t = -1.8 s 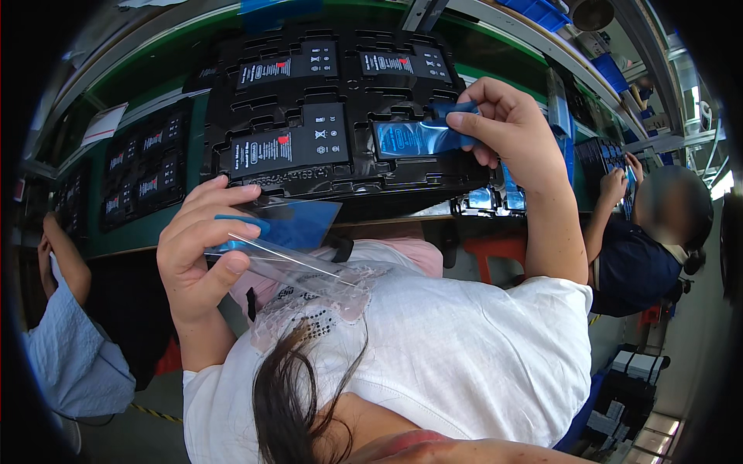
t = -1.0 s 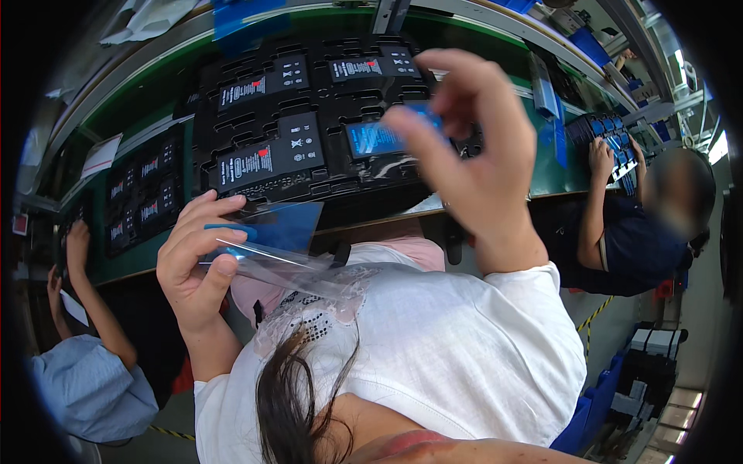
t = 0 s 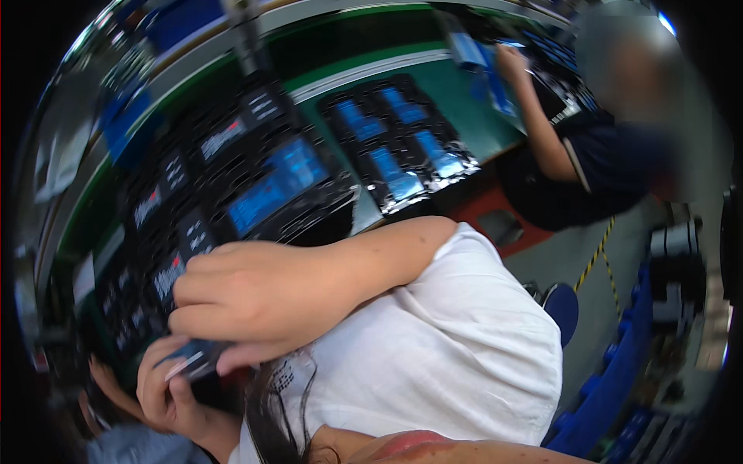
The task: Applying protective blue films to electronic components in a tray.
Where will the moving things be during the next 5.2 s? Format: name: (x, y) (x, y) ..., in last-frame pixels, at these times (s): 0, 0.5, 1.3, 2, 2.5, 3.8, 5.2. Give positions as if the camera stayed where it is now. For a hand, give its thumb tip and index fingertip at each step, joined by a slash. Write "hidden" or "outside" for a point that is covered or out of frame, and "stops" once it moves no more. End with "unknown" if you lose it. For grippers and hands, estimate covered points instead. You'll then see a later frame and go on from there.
blue protective film: (195, 354) (155, 290) (200, 173) (242, 151) (250, 141) (239, 148) (208, 173)
clear plastic backing sheet: (200, 364) (169, 332) (228, 233) (268, 214) (272, 200) (266, 213) (235, 236)
left hand: (182, 378)/(183, 360) (147, 361)/(123, 314) (142, 384)/(145, 356) (246, 364)/(250, 365) (248, 368)/(252, 369) (217, 410)/(217, 412) (175, 340)/(171, 340)
right hand: (234, 365)/(208, 333) (215, 357)/(154, 299) (204, 198)/(209, 181) (241, 154)/(250, 136) (243, 129)/(252, 119) (241, 145)/(251, 132) (206, 187)/(222, 163)

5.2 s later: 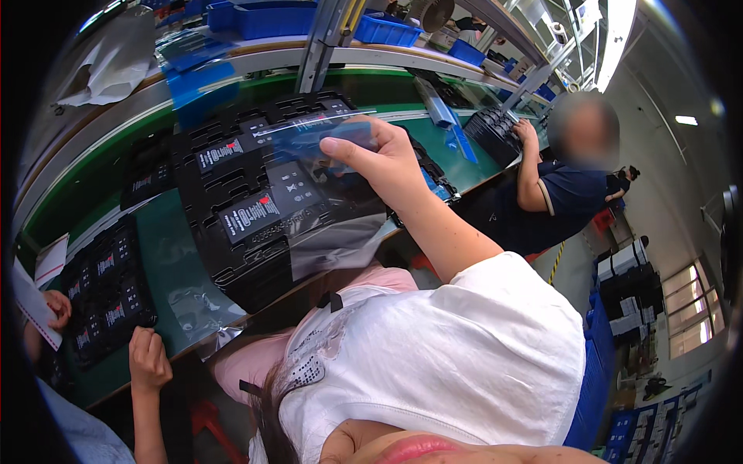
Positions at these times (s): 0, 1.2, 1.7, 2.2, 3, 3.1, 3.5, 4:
blue protective film: (319, 139) (334, 133) (258, 95) (213, 221) (225, 200) (221, 183) (237, 214) (252, 100)
clear plastic backing sheet: (325, 197) (323, 191) (262, 209) (222, 282) (206, 284) (202, 279) (200, 304) (169, 288)
left hand: (162, 349)/(157, 348) (173, 363)/(171, 361) (118, 396)/(130, 307) (192, 253)/(181, 260) (165, 232)/(155, 254) (157, 251)/(149, 277) (170, 328)/(169, 346) (153, 280)/(158, 297)
right hand: (325, 145)/(326, 138) (335, 137)/(326, 130) (299, 82)/(235, 92) (233, 209)/(205, 217) (229, 187)/(211, 204) (233, 180)/(211, 189) (247, 195)/(226, 199) (276, 90)/(255, 82)

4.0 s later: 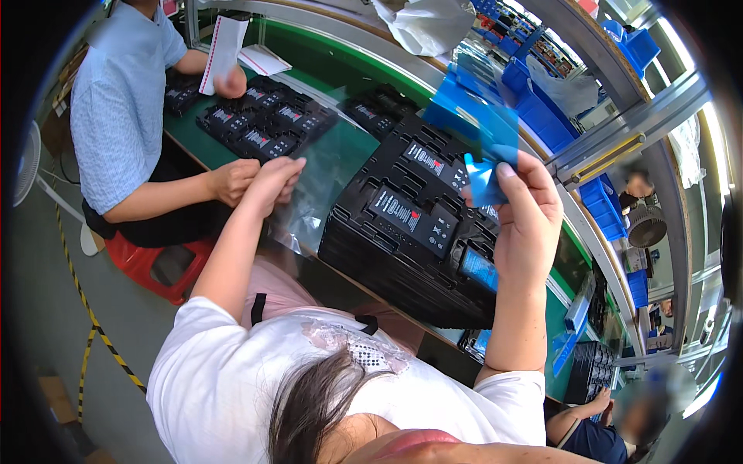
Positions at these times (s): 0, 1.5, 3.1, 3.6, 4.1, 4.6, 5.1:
blue protective film: (490, 157) (412, 188) (503, 214) stops
clear plastic backing sheet: (308, 180) (303, 208) stops
left hand: (306, 163)/(294, 173) (417, 177)/(415, 189) unknown
right hand: (508, 167)/(502, 148) (448, 242)/(475, 175) (510, 215)/(518, 224) (508, 214)/(519, 220) (533, 232)/(531, 217) (494, 112)/(496, 98) (471, 115)/(486, 128)

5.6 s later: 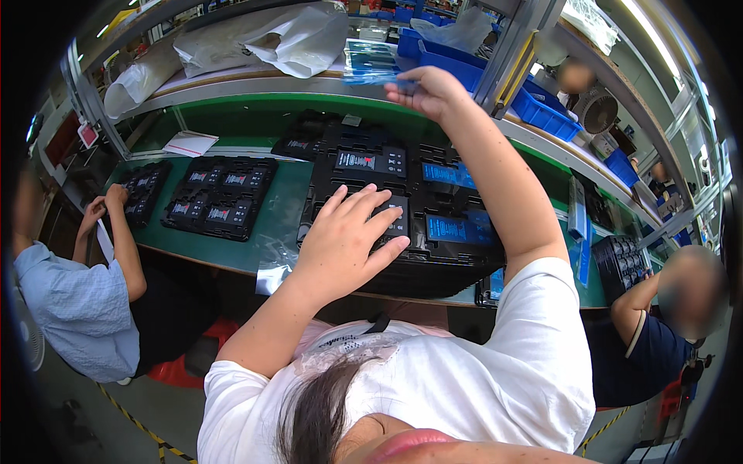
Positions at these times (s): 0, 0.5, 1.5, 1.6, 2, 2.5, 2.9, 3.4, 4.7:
clear sheet of blue films: (377, 79) (378, 46) (376, 77) (378, 77) (356, 40) (286, 120) (298, 141) (307, 156) (256, 225)
right hand: (398, 72)/(399, 74) (420, 5)/(414, 6) (393, 65)/(397, 64) (394, 67)/(399, 66) (395, 27)/(382, 1) unknown

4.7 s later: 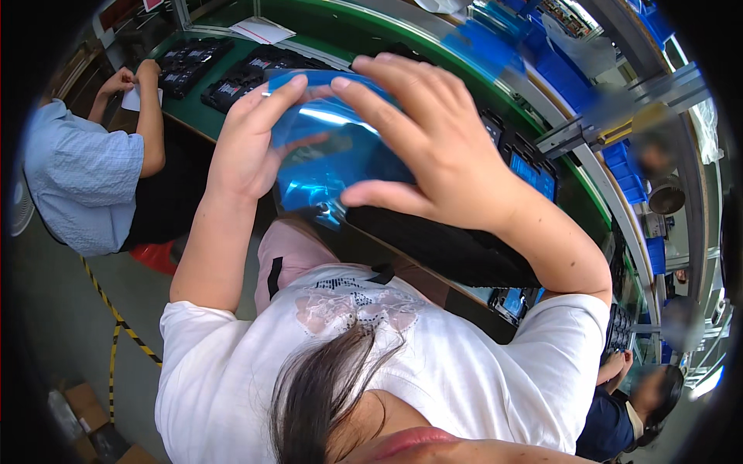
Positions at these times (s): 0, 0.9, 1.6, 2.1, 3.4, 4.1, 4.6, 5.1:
clear sheet of blue films: (331, 145) (322, 114) (310, 166) (250, 142) (295, 161) (295, 154) (364, 191) (389, 192)
blue protective film: hidden hidden hidden (506, 75) (446, 199) (444, 200) (445, 203) (446, 206)
left hand: (294, 78)/(310, 80) (267, 108)/(268, 126) (239, 160)/(242, 132) (165, 132)/(211, 108) (228, 162)/(240, 132) (214, 158)/(231, 122) (270, 182)/(292, 145) (295, 165)/(305, 180)
right hand: (363, 181)/(357, 89) (496, 110)/(522, 113) (377, 223)/(386, 159) (521, 152)/(533, 159) (472, 196)/(477, 199) (476, 199)/(492, 187) (465, 216)/(514, 141) (469, 188)/(473, 175)

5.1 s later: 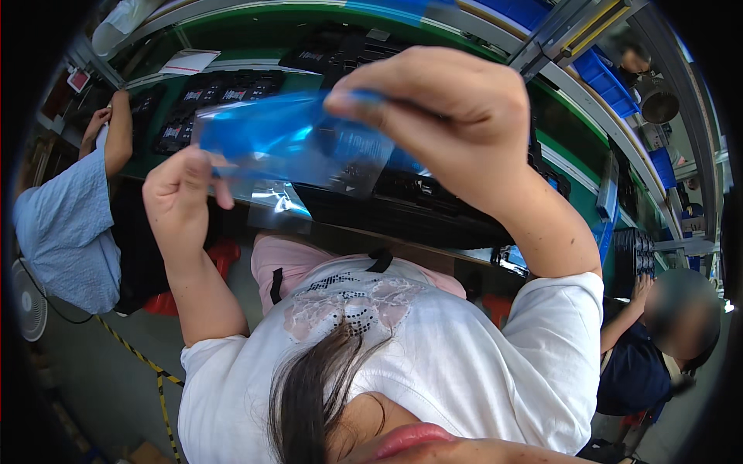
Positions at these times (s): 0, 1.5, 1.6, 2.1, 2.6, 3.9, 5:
clear sheet of blue films: (284, 145) (225, 177) (221, 178) (212, 172) (230, 193) (267, 185) (82, 151)
blue protective film: (308, 116) (398, 75) (397, 75) stops
blue protective film: hidden hidden hidden hidden hidden (283, 147) (570, 110)
left hand: (194, 154)/(226, 166) (141, 176)/(170, 156) (142, 176)/(170, 155) (138, 187)/(159, 160) (192, 226)/(193, 137) (213, 167)/(221, 152) (79, 221)/(108, 181)
right hand: (357, 104)/(357, 88) (408, 72)/(418, 68) (408, 73)/(418, 69) (370, 68)/outside (283, 217)/(280, 164) (334, 156)/(341, 132) (574, 129)/(569, 125)

